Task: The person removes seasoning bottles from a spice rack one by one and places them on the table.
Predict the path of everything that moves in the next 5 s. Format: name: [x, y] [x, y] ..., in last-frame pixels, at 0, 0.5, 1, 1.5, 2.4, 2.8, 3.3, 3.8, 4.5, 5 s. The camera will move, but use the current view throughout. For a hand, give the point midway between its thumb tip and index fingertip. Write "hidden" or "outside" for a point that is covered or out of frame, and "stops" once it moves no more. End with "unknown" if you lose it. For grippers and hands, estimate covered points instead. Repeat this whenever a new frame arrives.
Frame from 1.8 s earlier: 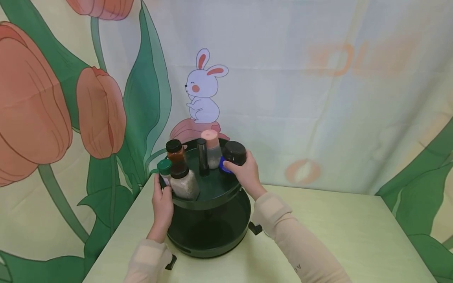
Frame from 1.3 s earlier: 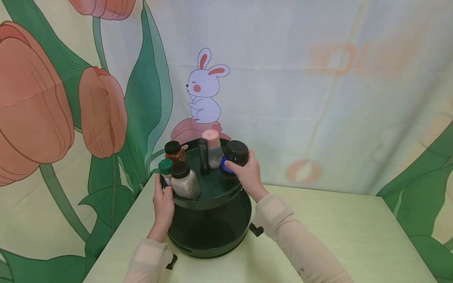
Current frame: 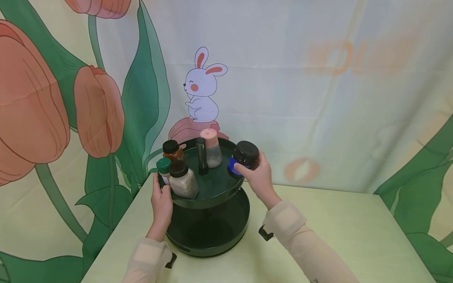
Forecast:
blue-labeled jar with black lid: [243, 158] [252, 161] [262, 168] [275, 178] [295, 194] [299, 200] [301, 204] [301, 210] [299, 215] [299, 216]
right hand: [235, 155] [242, 157] [252, 163] [263, 172] [281, 186] [285, 191] [287, 195] [287, 199] [286, 203] [286, 206]

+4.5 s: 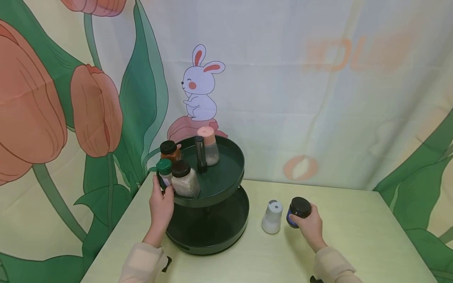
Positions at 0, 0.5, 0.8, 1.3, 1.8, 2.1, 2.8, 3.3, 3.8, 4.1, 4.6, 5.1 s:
blue-labeled jar with black lid: [298, 212] [298, 214] [297, 215] [295, 217] [293, 219] stops
right hand: [285, 201] [285, 203] [284, 204] [282, 207] stops

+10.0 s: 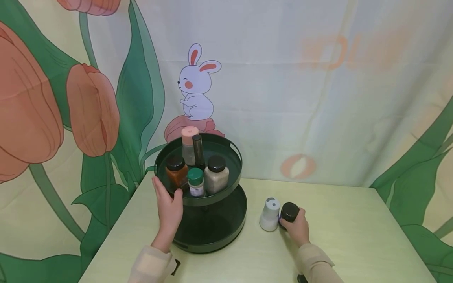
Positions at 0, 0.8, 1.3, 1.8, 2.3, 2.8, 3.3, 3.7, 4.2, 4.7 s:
right hand: [277, 206] [277, 196] [268, 183] [257, 177] [250, 174] [242, 171] [231, 168] [225, 166] [218, 166] [215, 166]

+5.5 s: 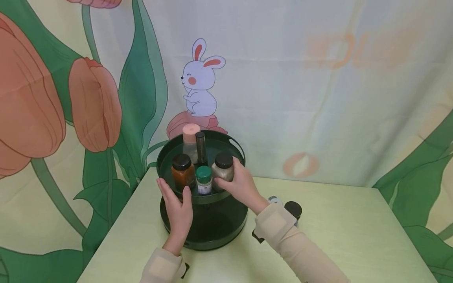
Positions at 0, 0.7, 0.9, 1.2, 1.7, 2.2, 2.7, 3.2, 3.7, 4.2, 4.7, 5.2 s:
square jar of white seasoning with black lid: [222, 171] [223, 171] [223, 170] [223, 170] [223, 170] [225, 167] [231, 163] [239, 162] [245, 167] [250, 172] [259, 180] [272, 185]
right hand: [217, 165] [217, 164] [217, 164] [217, 164] [217, 163] [219, 161] [223, 156] [231, 156] [237, 159] [242, 164] [250, 171] [260, 176]

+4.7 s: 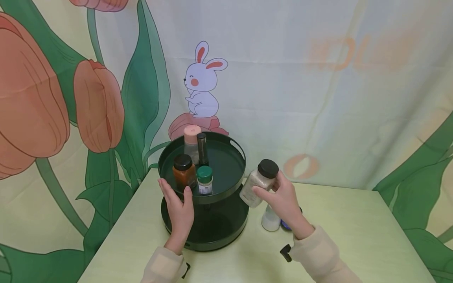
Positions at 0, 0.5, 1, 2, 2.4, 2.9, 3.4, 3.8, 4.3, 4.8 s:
square jar of white seasoning with black lid: [259, 183] [272, 189] [280, 195] [298, 198] [304, 200] [313, 199] [317, 202] [318, 205] [318, 207] [320, 210]
right hand: [250, 174] [260, 179] [268, 184] [284, 189] [290, 189] [298, 189] [303, 191] [303, 194] [304, 197] [305, 199]

